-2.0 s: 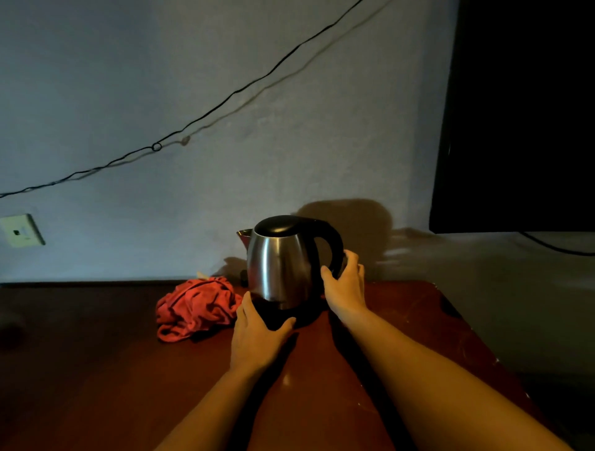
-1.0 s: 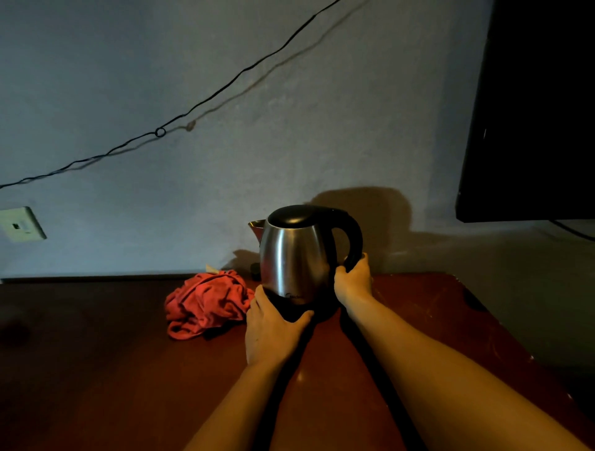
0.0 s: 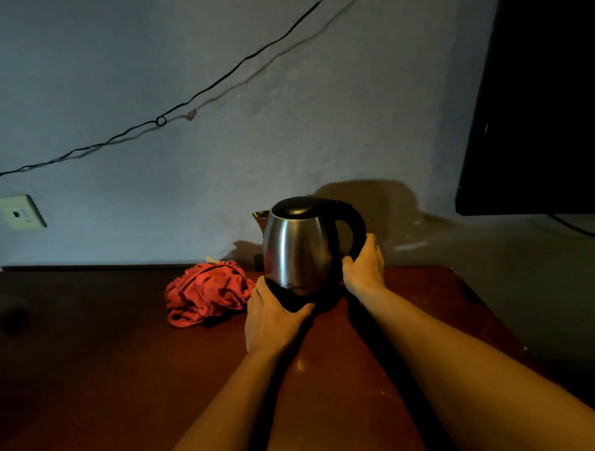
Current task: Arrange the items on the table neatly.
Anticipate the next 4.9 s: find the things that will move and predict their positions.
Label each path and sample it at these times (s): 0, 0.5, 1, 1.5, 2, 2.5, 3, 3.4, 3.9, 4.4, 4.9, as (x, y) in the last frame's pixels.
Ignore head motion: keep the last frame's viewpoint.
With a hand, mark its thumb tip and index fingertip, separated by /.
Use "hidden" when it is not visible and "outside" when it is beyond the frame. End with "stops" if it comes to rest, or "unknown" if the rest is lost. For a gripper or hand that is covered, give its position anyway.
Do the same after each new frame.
stainless steel electric kettle: (300, 247) (299, 247) (313, 245) (364, 261) (380, 279) (388, 298) (386, 298) (388, 299) (391, 299) (402, 275) (372, 262)
round black kettle base: (315, 303) (315, 303) (314, 306) (308, 298) (309, 298) (312, 305) (314, 306) (311, 304) (313, 302) (309, 304) (236, 341)
left hand: (319, 302)/(276, 281) (327, 303)/(278, 280) (310, 306)/(290, 294) (306, 295)/(308, 268) (320, 299)/(312, 269) (326, 295)/(307, 275) (320, 292)/(267, 281) (316, 290)/(257, 273) (281, 292)/(275, 287) (278, 281)/(264, 271) (195, 288)/(179, 272)
right hand: (350, 255)/(356, 237) (356, 250)/(355, 230) (369, 250)/(370, 231) (427, 267)/(425, 241) (444, 280)/(439, 259) (440, 285)/(436, 265) (437, 282)/(438, 262) (436, 282)/(438, 261) (447, 284)/(445, 266) (483, 274)/(487, 255) (459, 258)/(466, 235)

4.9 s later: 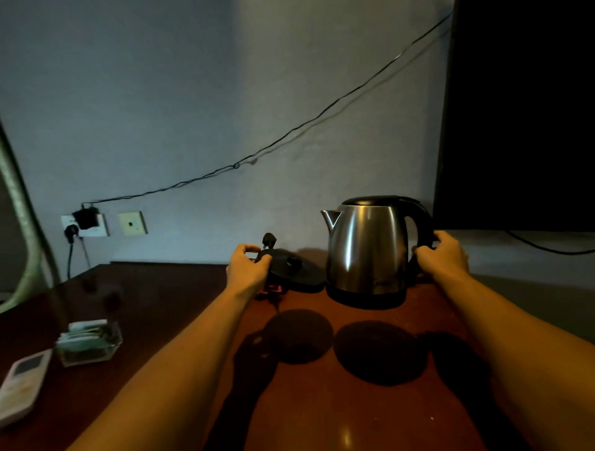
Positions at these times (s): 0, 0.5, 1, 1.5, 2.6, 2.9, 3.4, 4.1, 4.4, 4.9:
stainless steel electric kettle: (366, 251) (304, 240) (249, 248) (214, 258) (184, 263) (162, 269) (144, 284) (138, 287) (140, 287) (143, 281)
round black kettle base: (292, 271) (235, 272) (189, 292) (173, 320) (154, 321) (159, 333) (158, 333) (161, 333) (162, 333) (164, 328)
left hand: (265, 257)/(257, 248) (205, 263)/(206, 259) (155, 291)/(157, 285) (178, 321)/(153, 317) (159, 335)/(126, 310) (155, 340)/(113, 310) (154, 324)/(100, 303) (152, 320)/(98, 311) (151, 320)/(97, 310) (153, 318)/(108, 308)
right hand: (416, 247)/(422, 235) (355, 240)/(356, 233) (297, 245)/(295, 239) (258, 250)/(261, 243) (229, 257)/(234, 248) (210, 263)/(217, 254) (195, 277)/(197, 263) (187, 281)/(194, 265) (189, 281)/(197, 263) (192, 284)/(213, 255)

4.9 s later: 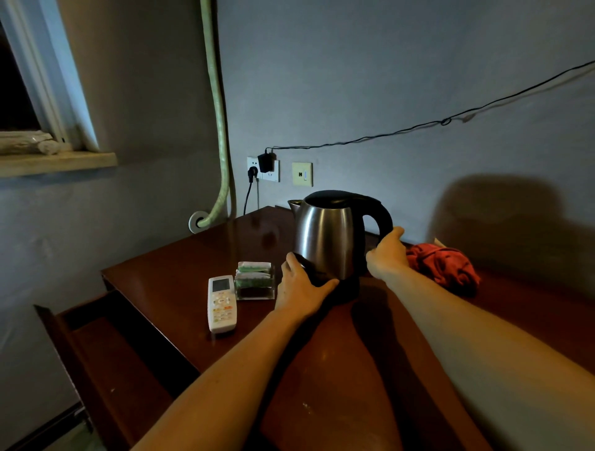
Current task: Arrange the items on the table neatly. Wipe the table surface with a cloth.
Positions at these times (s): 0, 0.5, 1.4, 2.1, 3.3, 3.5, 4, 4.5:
stainless steel electric kettle: (327, 238) (329, 239) (326, 242) (307, 234) stops
round black kettle base: (337, 291) (338, 293) (338, 291) (319, 280) (301, 281) stops
red cloth: (443, 268) (443, 268) (443, 268) (443, 268) (454, 256) (449, 251) (447, 245) (493, 260)
left hand: (337, 280)/(296, 256) (339, 278)/(297, 255) (336, 282)/(290, 251) (314, 273)/(275, 249) (438, 292)/(417, 245) (443, 283)/(415, 245) (432, 270)/(422, 258) (471, 233)/(470, 250)
right hand: (374, 254)/(401, 228) (379, 255)/(398, 231) (375, 259)/(386, 238) (350, 250)/(366, 233) (440, 294)/(436, 247) (434, 287)/(438, 248) (447, 260)/(456, 253) (512, 251)/(496, 266)

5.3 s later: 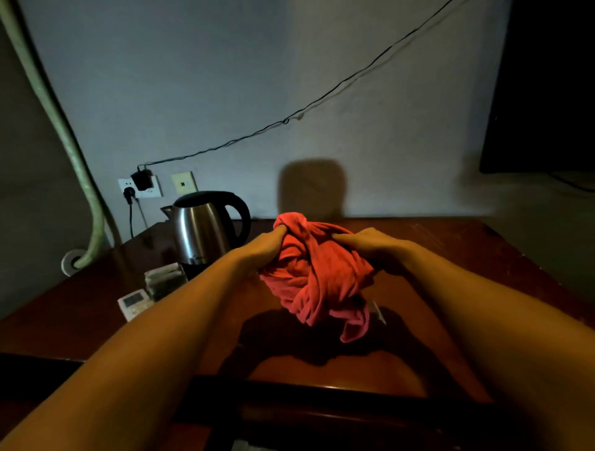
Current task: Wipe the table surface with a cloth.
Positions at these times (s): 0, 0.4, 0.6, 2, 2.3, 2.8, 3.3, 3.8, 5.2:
red cloth: (316, 272) (314, 310) (314, 315) (317, 312) (326, 329) (298, 330) (243, 342) (324, 328) (306, 307)
left hand: (286, 222)/(287, 243) (281, 263)/(271, 260) (327, 298)/(306, 295) (300, 261)/(291, 281) (321, 295)/(300, 295) (289, 316)/(277, 302) (227, 333)/(223, 306) (322, 308)/(314, 293) (291, 290)/(285, 269)
right hand: (333, 244)/(341, 261) (355, 267)/(359, 259) (331, 304)/(335, 305) (334, 323)/(328, 285) (320, 342)/(328, 299) (296, 345)/(294, 302) (231, 341)/(235, 315) (326, 314)/(331, 304) (297, 299)/(293, 278)

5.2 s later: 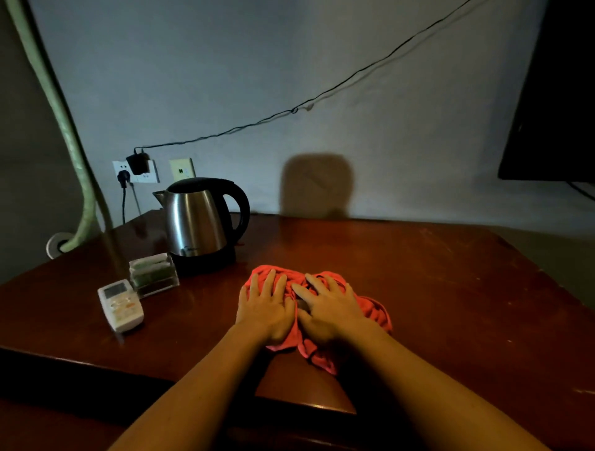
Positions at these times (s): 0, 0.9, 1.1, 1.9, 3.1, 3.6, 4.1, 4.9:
red cloth: (304, 312) (329, 233) (332, 231) (349, 269) (400, 347) (408, 278) (421, 236) (424, 247)
left hand: (289, 292)/(283, 268) (323, 223)/(320, 215) (326, 221)/(320, 219) (346, 263)/(340, 246) (393, 332)/(383, 298) (403, 264)/(396, 244) (418, 229)/(408, 219) (421, 243)/(413, 225)
right hand: (295, 302)/(291, 278) (328, 220)/(325, 212) (328, 215)/(327, 210) (346, 263)/(348, 250) (402, 337)/(397, 303) (408, 265)/(406, 246) (424, 226)/(416, 221) (424, 240)/(419, 225)

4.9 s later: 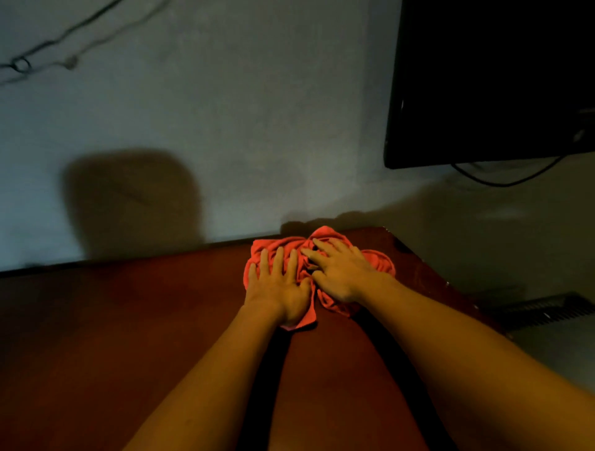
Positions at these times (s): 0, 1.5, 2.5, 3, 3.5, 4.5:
red cloth: (312, 276) outside (361, 267) (355, 243) (380, 300) outside
left hand: (307, 274)/(293, 246) outside (357, 258)/(340, 234) (357, 239)/(345, 219) (378, 302)/(361, 265) outside
right hand: (310, 268)/(301, 244) outside (359, 253)/(351, 240) (358, 232)/(353, 221) (383, 291)/(373, 269) outside

